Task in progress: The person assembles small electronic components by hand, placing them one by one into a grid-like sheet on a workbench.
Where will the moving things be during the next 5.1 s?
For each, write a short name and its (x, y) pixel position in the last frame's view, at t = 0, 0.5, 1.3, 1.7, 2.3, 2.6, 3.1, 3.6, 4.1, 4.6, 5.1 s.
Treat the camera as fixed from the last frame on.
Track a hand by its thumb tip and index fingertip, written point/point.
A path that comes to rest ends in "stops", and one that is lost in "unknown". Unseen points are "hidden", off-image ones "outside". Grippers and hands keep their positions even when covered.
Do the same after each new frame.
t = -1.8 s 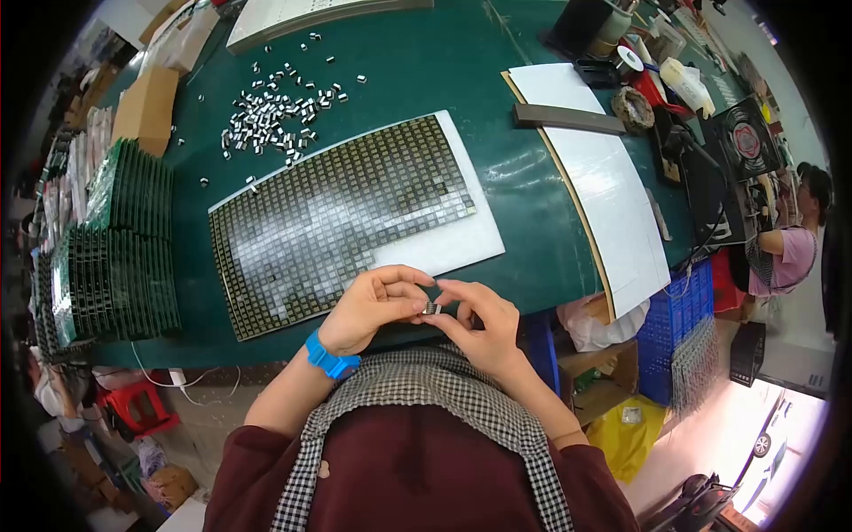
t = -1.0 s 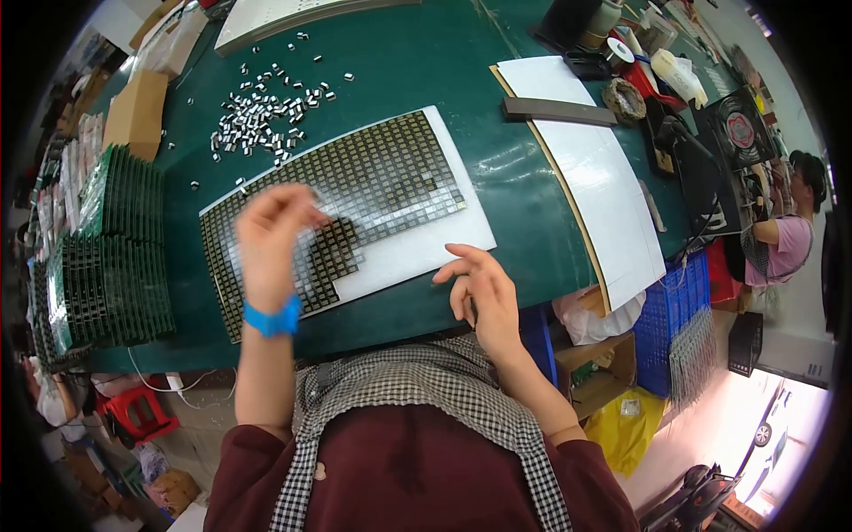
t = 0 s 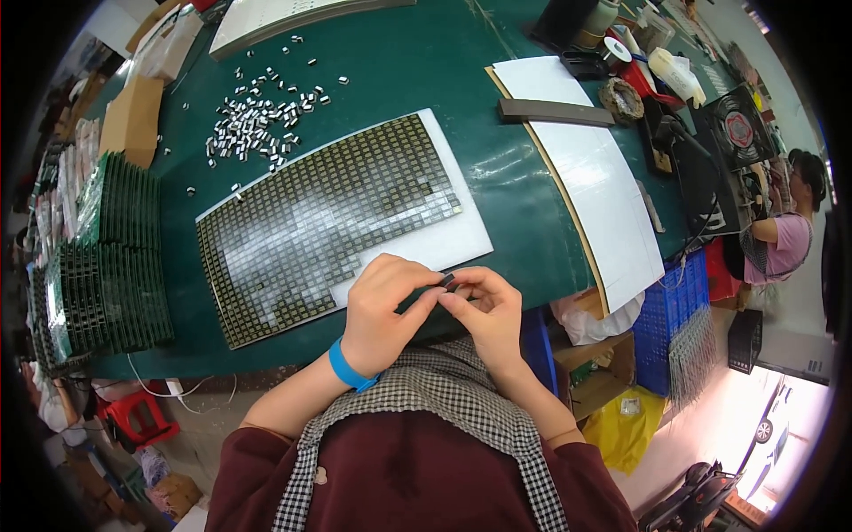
small black and silver component: hidden hidden hidden hidden hidden hidden hidden (360, 252) (426, 316) (420, 319) hidden
short black adhesive strip with white backing: (449, 282) (468, 277) (427, 305) (427, 312) (427, 315) (435, 304) (449, 287) (455, 286) (436, 317) (425, 322) (438, 300)
left hand: (434, 293)/(433, 279) (356, 270)/(353, 247) (403, 305)/(416, 293) (410, 310)/(415, 302) unknown
right hand: (440, 296)/(447, 278) (470, 280)/(464, 274) (429, 310)/(434, 296) (424, 317)/(431, 305) (423, 319)/(431, 305) (423, 322)/(426, 314) (453, 283)/(447, 279) (460, 278)/(447, 273) (426, 324)/(438, 295) (419, 325)/(420, 301) (434, 309)/(434, 293)

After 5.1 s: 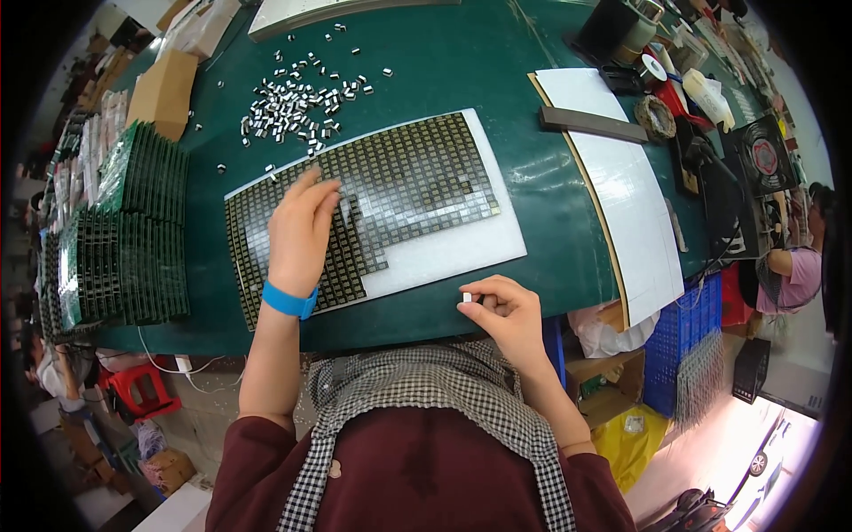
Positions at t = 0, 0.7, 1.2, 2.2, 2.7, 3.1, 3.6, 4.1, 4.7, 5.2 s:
small black and silver component: hidden (415, 291) (444, 304) hidden hidden hidden hidden hidden hidden hidden
short black adhesive strip with white backing: (467, 298) (469, 298) (452, 306) (456, 299) (463, 299) (454, 307) hidden hidden hidden hidden
left hand: (350, 208)/(349, 194) (395, 281)/(397, 261) (436, 297)/(437, 275) (372, 263)/(375, 240) (376, 269)/(381, 255) (435, 300)/(442, 283) (441, 306)/(448, 280) (443, 305)/(448, 280) (446, 303)/(448, 278) (438, 302)/(444, 274)

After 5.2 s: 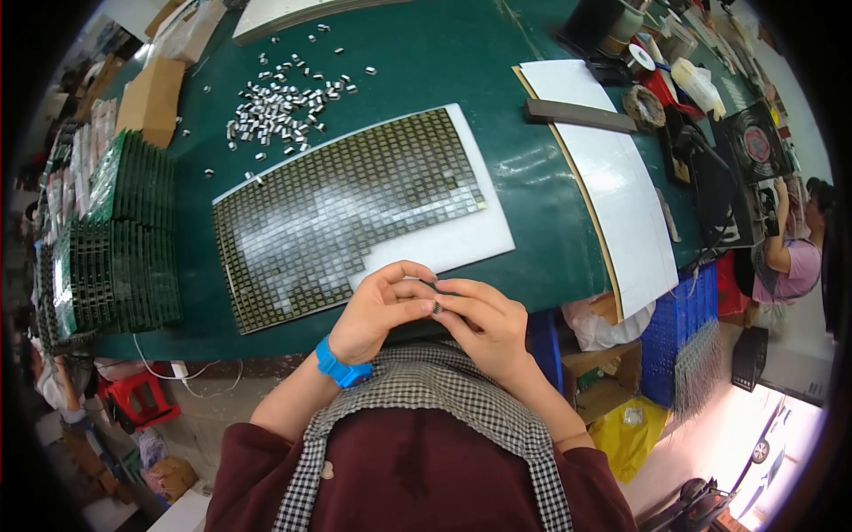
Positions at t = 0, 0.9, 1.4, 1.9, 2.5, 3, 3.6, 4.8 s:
small black and silver component: hidden hidden hidden hidden (376, 271) (389, 293) (397, 297) hidden
short black adhesive strip with white backing: hidden hidden (473, 295) (475, 283) (430, 281) (397, 293) (404, 299) (431, 273)
left hand: (428, 300)/(433, 271) (469, 316)/(485, 303) (436, 313)/(436, 282) (375, 285)/(370, 269) (368, 271)/(376, 261) (380, 292)/(385, 284) (387, 296)/(390, 290) (372, 262)/(378, 246)
right hand: (441, 311)/(441, 295) (524, 241)/(466, 233) (481, 294)/(473, 280) (479, 287)/(476, 273) (430, 287)/(433, 258) (403, 298)/(396, 267) (408, 303)/(406, 270) (438, 279)/(435, 270)

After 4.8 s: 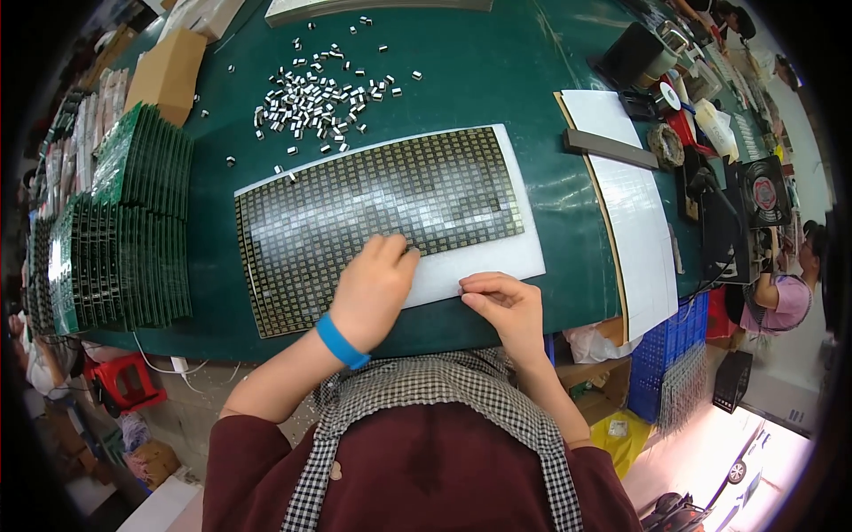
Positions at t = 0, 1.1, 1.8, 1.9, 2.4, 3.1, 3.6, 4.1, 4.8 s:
left hand: (404, 273)/(411, 257) (437, 294)/(436, 267) (296, 159)/(294, 133) (300, 150)/(299, 114) (298, 195)/(300, 160) (643, 293)/(658, 289) (644, 289)/(659, 280) unknown
right hand: (468, 295)/(466, 286) (454, 307)/(468, 270) (623, 320)/(619, 310) (669, 331)/(657, 323) (672, 299)/(651, 292) (659, 294)/(639, 281) (661, 300)/(654, 279) (657, 297)/(652, 285) (664, 323)/(651, 315)

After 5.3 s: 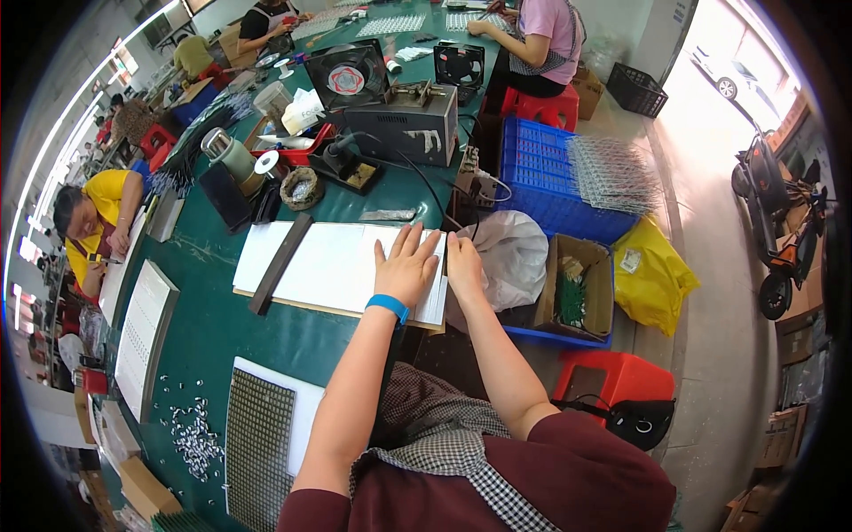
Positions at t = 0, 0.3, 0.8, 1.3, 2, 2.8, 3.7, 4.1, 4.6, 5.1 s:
long black adhesive strip with white backing: (443, 253) (445, 252) (450, 254) (504, 254) (367, 357) (343, 431) (362, 401) (356, 392) (340, 409) (347, 423)
left hand: (432, 258)/(435, 232) (433, 258)/(436, 232) (437, 258)/(439, 232) (417, 256)/(406, 231) (319, 383)/(316, 383) (325, 442)/(326, 434) (267, 409)/(251, 395) (312, 386)/(308, 385) (319, 421)/(321, 412) (327, 430)/(330, 425)
right hand: (452, 231)/(452, 244) (451, 233)/(446, 244) (458, 234)/(444, 238) (511, 228)/(499, 243) (362, 340)/(355, 353) (338, 437)/(327, 429) (346, 388)/(339, 395) (346, 391)/(341, 390) (336, 419)/(328, 408) (342, 426)/(334, 421)

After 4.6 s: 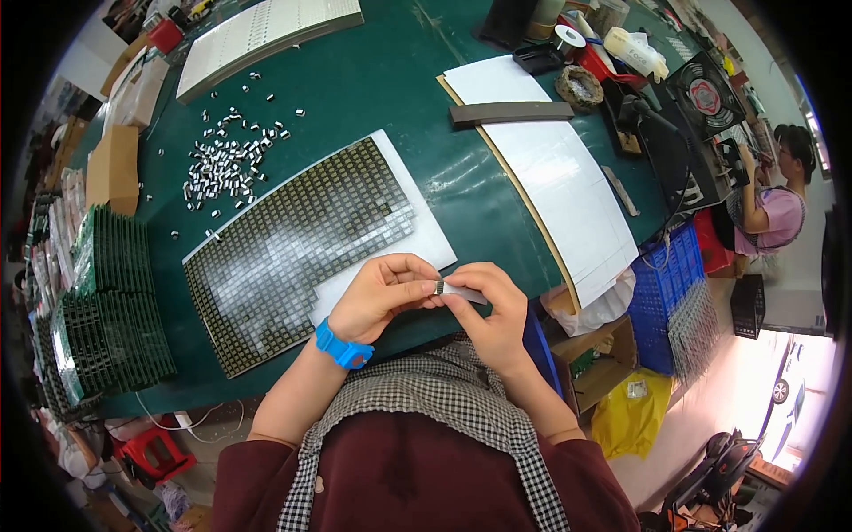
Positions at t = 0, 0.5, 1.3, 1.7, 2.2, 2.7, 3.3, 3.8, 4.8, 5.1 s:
small black and silver component: (438, 287) (428, 302) hidden hidden hidden hidden hidden hidden hidden hidden
small black and silver component: hidden hidden (414, 237) (438, 285) (426, 301) hidden hidden hidden hidden hidden
long black adhesive strip with white backing: (463, 293) (448, 307) (475, 285) (461, 290) (450, 306) (468, 283) (451, 291) (451, 298) (445, 304) (448, 297)
left hand: (427, 281)/(434, 274) (417, 294)/(421, 289) (408, 248)/(410, 235) (426, 279)/(435, 274) (418, 299)/(429, 288) (399, 253)/(400, 246) (419, 285)/(424, 279) (419, 287)/(426, 283) (423, 293)/(426, 282) (386, 286)/(395, 276)
right hand: (447, 296)/(453, 280) (436, 303)/(440, 294) (461, 286)/(462, 269) (445, 294)/(449, 278) (436, 304)/(435, 291) (453, 285)/(451, 273) (433, 298)/(442, 281) (432, 304)/(443, 287) (434, 304)/(440, 295) (433, 306)/(434, 292)

